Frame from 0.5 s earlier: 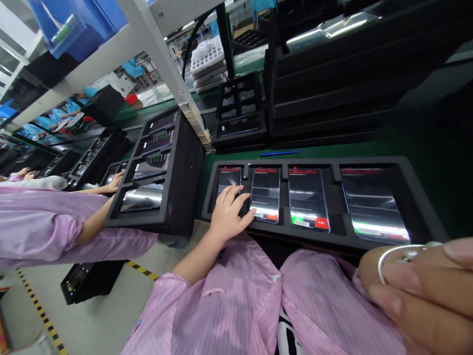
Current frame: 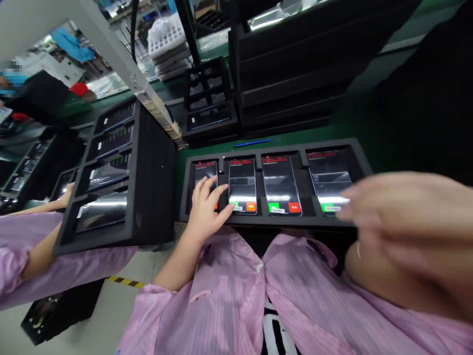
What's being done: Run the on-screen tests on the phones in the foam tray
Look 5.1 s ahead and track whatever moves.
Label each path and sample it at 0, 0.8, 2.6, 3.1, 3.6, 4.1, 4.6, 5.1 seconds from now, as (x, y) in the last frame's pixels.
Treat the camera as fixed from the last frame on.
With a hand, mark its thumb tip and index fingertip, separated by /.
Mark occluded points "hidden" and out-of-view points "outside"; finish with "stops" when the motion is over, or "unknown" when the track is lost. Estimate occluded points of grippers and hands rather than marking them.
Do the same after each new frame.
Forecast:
left hand: (231, 202)/(226, 185) (240, 169)/(231, 160) unknown
right hand: (326, 227)/(348, 233) (291, 157)/(291, 158) (323, 153)/(331, 157) (328, 189)/(326, 182) (275, 225)/(279, 200) (312, 224)/(340, 196) (313, 226)/(326, 201) (294, 212)/(298, 194)

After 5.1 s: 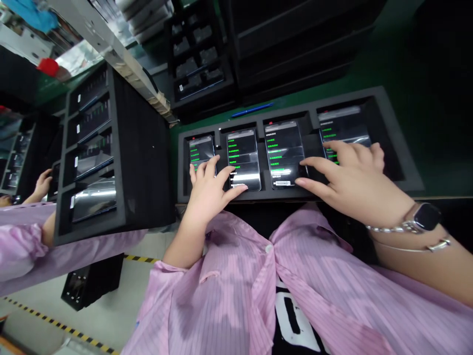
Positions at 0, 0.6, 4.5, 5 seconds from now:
blue-edged smartphone: (202, 158) (202, 158) (141, 139) (169, 171)
left hand: (243, 185)/(233, 166) (241, 180)/(230, 161) (143, 152)/(134, 146) (163, 172)/(161, 162)
right hand: (300, 183)/(303, 163) (275, 192)/(280, 165) (311, 135)/(312, 119) (280, 153)/(286, 136)

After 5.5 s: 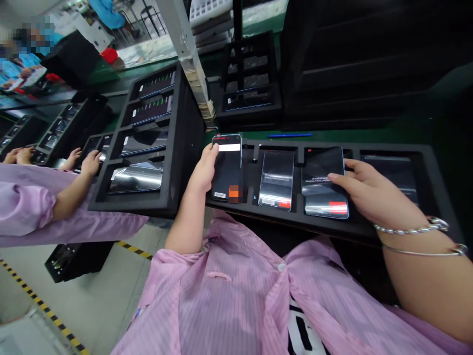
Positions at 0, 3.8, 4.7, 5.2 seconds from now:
blue-edged smartphone: (227, 169) (237, 166) stops
blue-edged smartphone: (277, 178) (258, 143) (281, 174) (281, 174)
left hand: (218, 145)/(225, 145) (248, 151)/(239, 131) (262, 201)/(265, 187) (263, 199)/(267, 183)
right hand: (321, 177)/(323, 165) (330, 170)/(333, 151) (338, 175)/(355, 148) (349, 227)/(354, 202)

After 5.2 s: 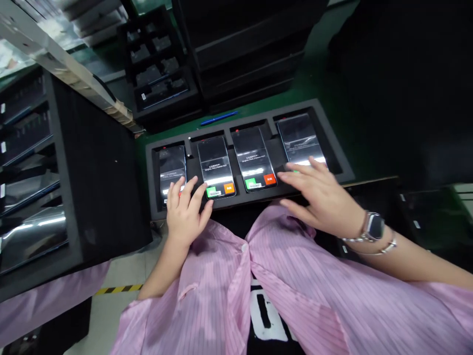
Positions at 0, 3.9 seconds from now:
left hand: (210, 200)/(207, 184) (181, 215)/(166, 199)

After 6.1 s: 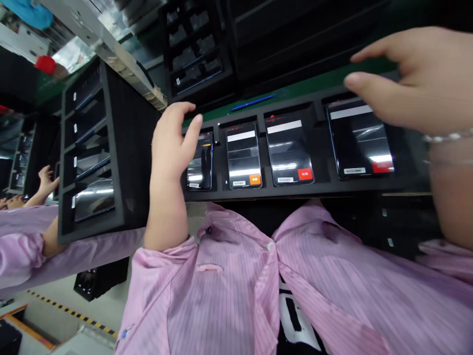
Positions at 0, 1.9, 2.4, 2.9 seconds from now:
left hand: (204, 121)/(200, 111) (173, 194)/(177, 183) (199, 202)/(188, 186) (236, 201)/(224, 176)

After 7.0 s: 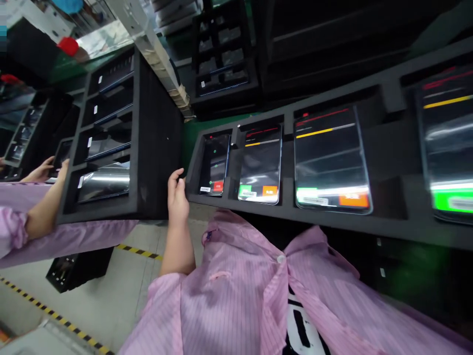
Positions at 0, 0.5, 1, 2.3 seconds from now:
left hand: (181, 179)/(181, 170) (206, 192)/(196, 172) (249, 203)/(247, 183) (224, 195)/(216, 180)

